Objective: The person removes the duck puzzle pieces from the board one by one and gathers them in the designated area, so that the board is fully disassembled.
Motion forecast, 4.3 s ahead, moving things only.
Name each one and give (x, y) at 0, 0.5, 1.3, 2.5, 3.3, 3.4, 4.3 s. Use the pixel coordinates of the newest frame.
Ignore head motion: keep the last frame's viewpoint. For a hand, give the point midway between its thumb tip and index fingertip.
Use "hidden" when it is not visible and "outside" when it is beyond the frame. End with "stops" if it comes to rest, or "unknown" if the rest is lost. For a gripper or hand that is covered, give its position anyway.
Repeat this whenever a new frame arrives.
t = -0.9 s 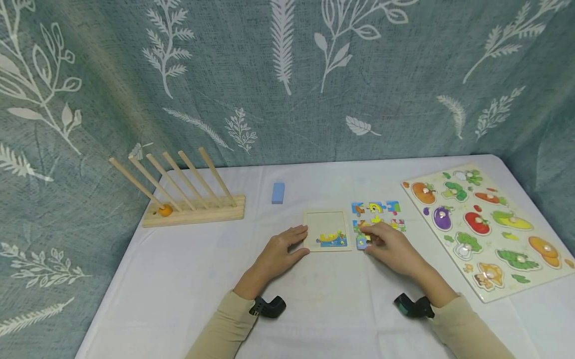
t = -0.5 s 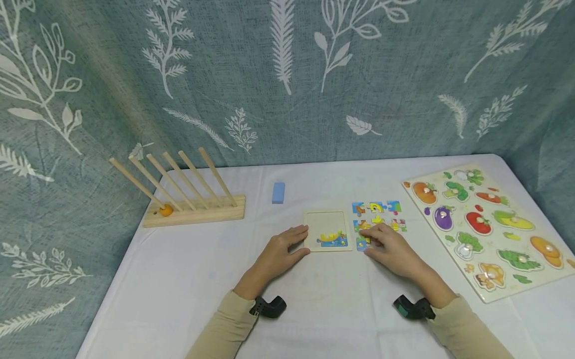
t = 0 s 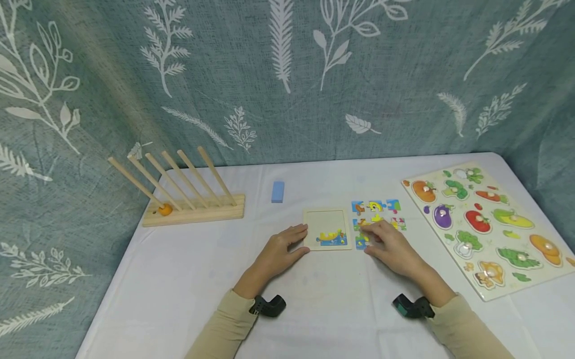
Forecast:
yellow duck body puzzle piece: (326, 238) (326, 238) (326, 238) (326, 238) (356, 236) (363, 235) (382, 242)
right hand: (348, 236) (338, 235) (312, 237) (312, 235) (340, 232) (348, 233) (368, 240)

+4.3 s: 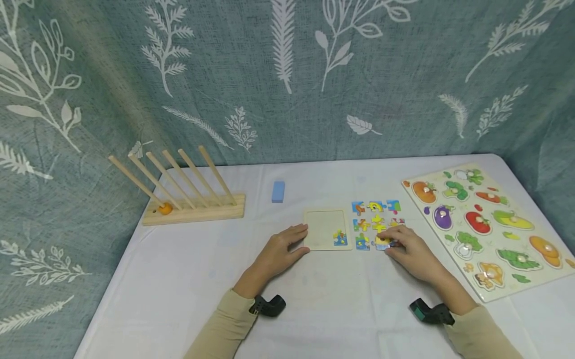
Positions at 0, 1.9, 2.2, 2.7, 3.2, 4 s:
blue and yellow corner puzzle piece: (341, 238) (340, 238) (340, 238) (339, 237) (347, 233) (399, 239)
right hand: (367, 241) (326, 232) (326, 235) (326, 235) (334, 228) (384, 233)

